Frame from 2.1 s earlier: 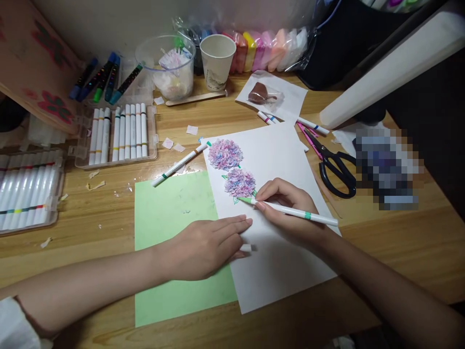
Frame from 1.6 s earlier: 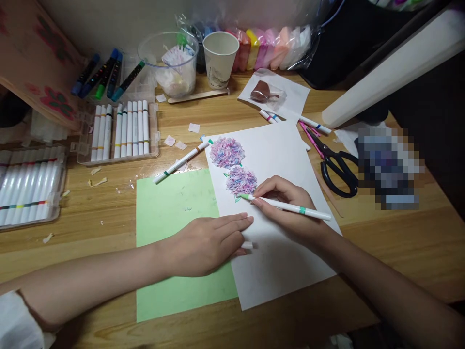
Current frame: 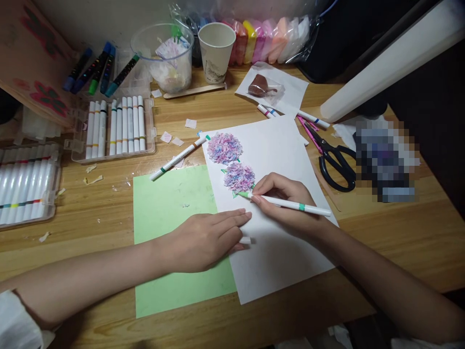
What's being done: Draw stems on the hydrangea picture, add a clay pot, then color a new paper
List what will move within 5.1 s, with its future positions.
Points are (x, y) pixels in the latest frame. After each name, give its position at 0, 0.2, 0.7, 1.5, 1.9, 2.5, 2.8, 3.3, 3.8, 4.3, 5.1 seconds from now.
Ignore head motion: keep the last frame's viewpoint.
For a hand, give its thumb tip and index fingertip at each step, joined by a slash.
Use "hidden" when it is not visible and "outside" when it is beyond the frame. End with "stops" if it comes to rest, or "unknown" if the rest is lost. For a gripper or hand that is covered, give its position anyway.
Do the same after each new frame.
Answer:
white marker with light green tip and green band: (286, 204) (288, 203) (289, 206) (289, 204) (322, 173) (306, 184) (306, 183) (285, 163) (234, 147) (350, 150) (416, 189)
white cap of light green marker: (245, 240) (245, 241) (245, 241) (244, 241) (239, 231) (239, 229) (238, 229) (239, 230) (239, 232) (236, 229) (239, 223)
left hand: (246, 248)/(236, 243) (246, 248)/(236, 243) (246, 247)/(235, 242) (245, 250)/(236, 243) (237, 238)/(242, 234) (237, 237)/(240, 234) (236, 236)/(240, 234) (237, 240)/(241, 231) (239, 242)/(241, 232) (235, 237)/(240, 234) (236, 230)/(244, 224)
right hand: (254, 198)/(260, 199) (255, 197)/(262, 200) (255, 197)/(262, 201) (256, 199)/(261, 201) (296, 161)/(287, 176) (272, 176)/(278, 187) (273, 174)/(278, 187) (242, 158)/(248, 170) (211, 145)/(238, 160) (327, 127)/(309, 120) (394, 177)/(399, 167)

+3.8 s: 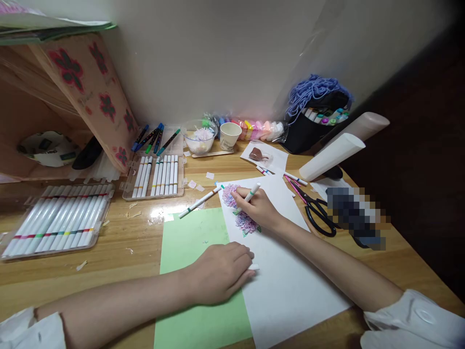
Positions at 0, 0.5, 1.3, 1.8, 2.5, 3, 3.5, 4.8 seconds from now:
white marker with light green tip and green band: (249, 197) (320, 205) (379, 236) (380, 256) (345, 253) (337, 273) (335, 251) (281, 215)
white marker with dark green tip and brown band: (201, 202) (201, 202) (201, 202) (201, 202) (201, 202) (201, 202) (201, 202) (309, 233)
white cap of light green marker: (254, 267) (251, 263) (253, 258) (284, 253) (282, 255) (297, 283) hidden hidden
left hand: (255, 274)/(255, 268) (252, 270)/(254, 269) (251, 264)/(257, 260) (291, 260)/(278, 270) (288, 258)/(276, 270) (311, 298)/(287, 292) (242, 233)/(235, 219) (261, 242)/(265, 246)
right hand: (233, 194)/(250, 205) (305, 189)/(294, 183) (363, 226)/(364, 219) (363, 243)/(324, 246) (324, 242)/(320, 256) (308, 261)/(315, 282) (299, 230)/(295, 230) (308, 221)/(300, 225)

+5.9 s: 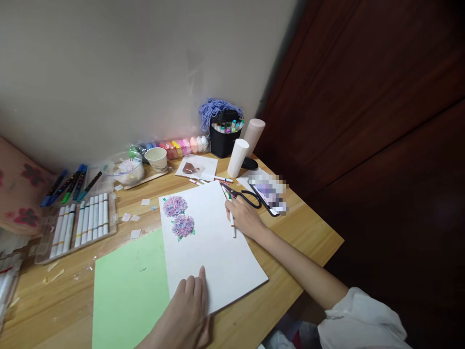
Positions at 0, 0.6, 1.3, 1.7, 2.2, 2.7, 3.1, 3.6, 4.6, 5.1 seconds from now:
white paper with hydrangea picture: (209, 242) (190, 258) stops
white marker with dark green tip and brown band: (232, 217) (212, 209) (193, 207) (194, 208) (197, 207) (199, 208) (199, 213) (194, 206) stops
left hand: (204, 311)/(207, 274) (181, 342)/(178, 297) (180, 283)/(177, 290) stops
right hand: (231, 210)/(228, 215) (190, 212)/(190, 211) (164, 215)/(175, 216) (166, 215)/(177, 216) (173, 215)/(181, 216) (178, 220)/(185, 218) (179, 228)/(187, 224) (164, 213)/(176, 215) (167, 214)/(178, 217) (174, 216)/(182, 217)

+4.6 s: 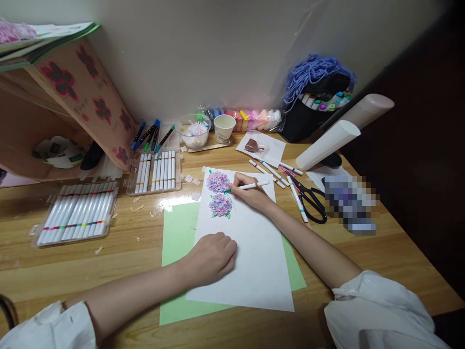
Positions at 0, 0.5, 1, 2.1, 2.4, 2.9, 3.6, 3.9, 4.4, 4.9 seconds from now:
white marker with dark green tip and brown band: (248, 187) (251, 187) (253, 188) (252, 195) (252, 197) (251, 198) (263, 189) (267, 209) (267, 203) (267, 207)
left hand: (233, 253)/(228, 258) (234, 252)/(228, 258) (234, 252)/(228, 259) (234, 251)/(228, 258) (234, 251)/(228, 258) (234, 251)/(228, 259) (240, 312)/(261, 272) (255, 304)/(269, 267) (256, 305)/(270, 268) (256, 312)/(268, 268)
right hand: (230, 186)/(240, 191) (235, 189)/(244, 193) (237, 192)/(246, 194) (238, 203)/(248, 203) (238, 204)/(248, 203) (238, 206)/(248, 205) (242, 193)/(243, 194) (247, 210)/(245, 204) (244, 199)/(255, 206) (244, 204)/(254, 213)

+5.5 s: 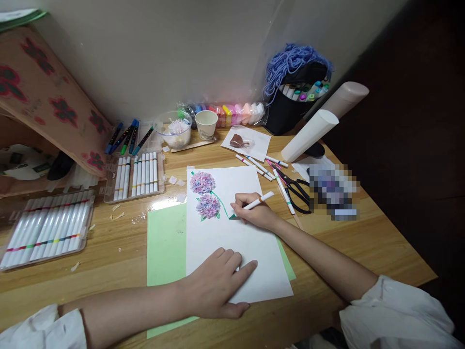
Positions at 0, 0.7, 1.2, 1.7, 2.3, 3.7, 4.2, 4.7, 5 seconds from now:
white marker with dark green tip and brown band: (253, 205) (253, 207) (253, 207) (255, 210) (254, 209) (254, 196) (215, 212) (171, 215) hidden
left hand: (247, 311)/(257, 265) (248, 312)/(256, 264) (248, 312)/(257, 266) (248, 311)/(257, 265) (249, 312)/(256, 265) (214, 232)/(219, 214) (177, 229)/(183, 233) (133, 216)/(136, 228) (139, 189)/(134, 184)
right hand: (231, 205)/(243, 214) (233, 213)/(248, 218) (233, 212)/(247, 217) (236, 217)/(251, 217) (231, 209)/(245, 215) (242, 195)/(236, 195) (200, 219)/(198, 220) (147, 223)/(140, 225) (159, 176)/(153, 180)

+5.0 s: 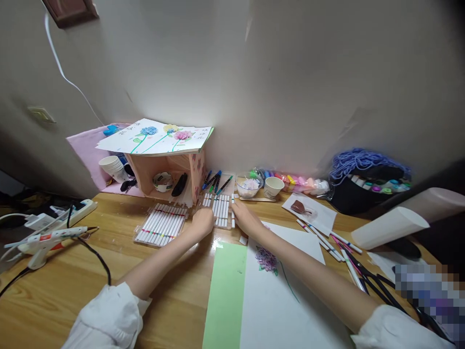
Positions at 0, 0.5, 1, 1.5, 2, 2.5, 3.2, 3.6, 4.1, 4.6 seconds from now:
white marker with green tip and yellow band: hidden (221, 214) (340, 298) (332, 283) (320, 270) (324, 277) (438, 319) outside outside (347, 291)
white cap of yellow-banded marker: hidden hidden (289, 290) (289, 309) (293, 320) (293, 320) (292, 315) (299, 323) (307, 330) (308, 332)
left hand: (218, 218)/(215, 212) (217, 222)/(213, 228) (298, 295)/(284, 289) (294, 312)/(279, 319) (298, 327)/(283, 326) (299, 326)/(284, 326) (297, 321)/(284, 327) (302, 328)/(291, 334) (312, 335)/(300, 342) (312, 337)/(301, 345)
right hand: (235, 214)/(230, 215) (233, 221)/(224, 213) (312, 280)/(303, 283) (317, 276)/(312, 270) (303, 267)/(301, 266) (308, 279)/(306, 278) (416, 303)/(411, 290) (443, 330)/(448, 323) (459, 345)/(437, 330) (325, 279)/(317, 283)

